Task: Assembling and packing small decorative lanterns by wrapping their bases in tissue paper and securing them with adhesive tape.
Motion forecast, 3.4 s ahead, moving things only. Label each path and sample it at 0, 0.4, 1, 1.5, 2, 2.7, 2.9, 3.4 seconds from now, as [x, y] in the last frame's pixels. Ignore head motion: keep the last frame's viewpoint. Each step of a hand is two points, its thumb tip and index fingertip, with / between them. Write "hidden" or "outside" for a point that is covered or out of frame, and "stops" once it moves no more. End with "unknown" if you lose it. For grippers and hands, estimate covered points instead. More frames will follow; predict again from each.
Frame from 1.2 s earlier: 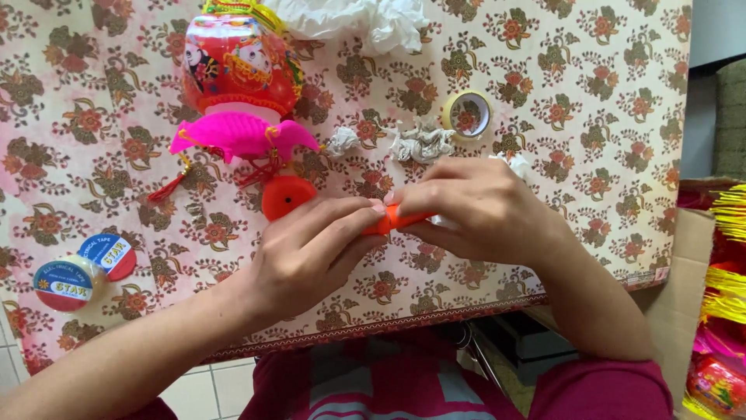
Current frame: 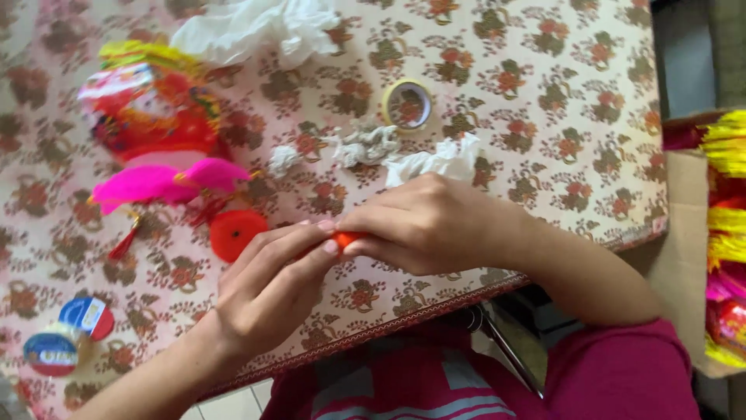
orange plastic tube handle: [344, 239] [342, 245] [350, 241] [346, 235] [345, 236] [336, 228] [341, 233] [329, 241]
left hand: [333, 256]/[338, 240] [346, 272]/[326, 237] [347, 256]/[339, 236] [333, 250]/[328, 228] [331, 252]/[325, 228] [325, 247]/[312, 223] [310, 247]/[319, 230] [325, 261]/[312, 223]
right hand: [347, 251]/[335, 226] [352, 242]/[356, 240] [353, 257]/[366, 237] [356, 227]/[344, 215] [354, 240]/[381, 222] [351, 229]/[347, 208] [349, 248]/[357, 222] [347, 209]/[345, 212]

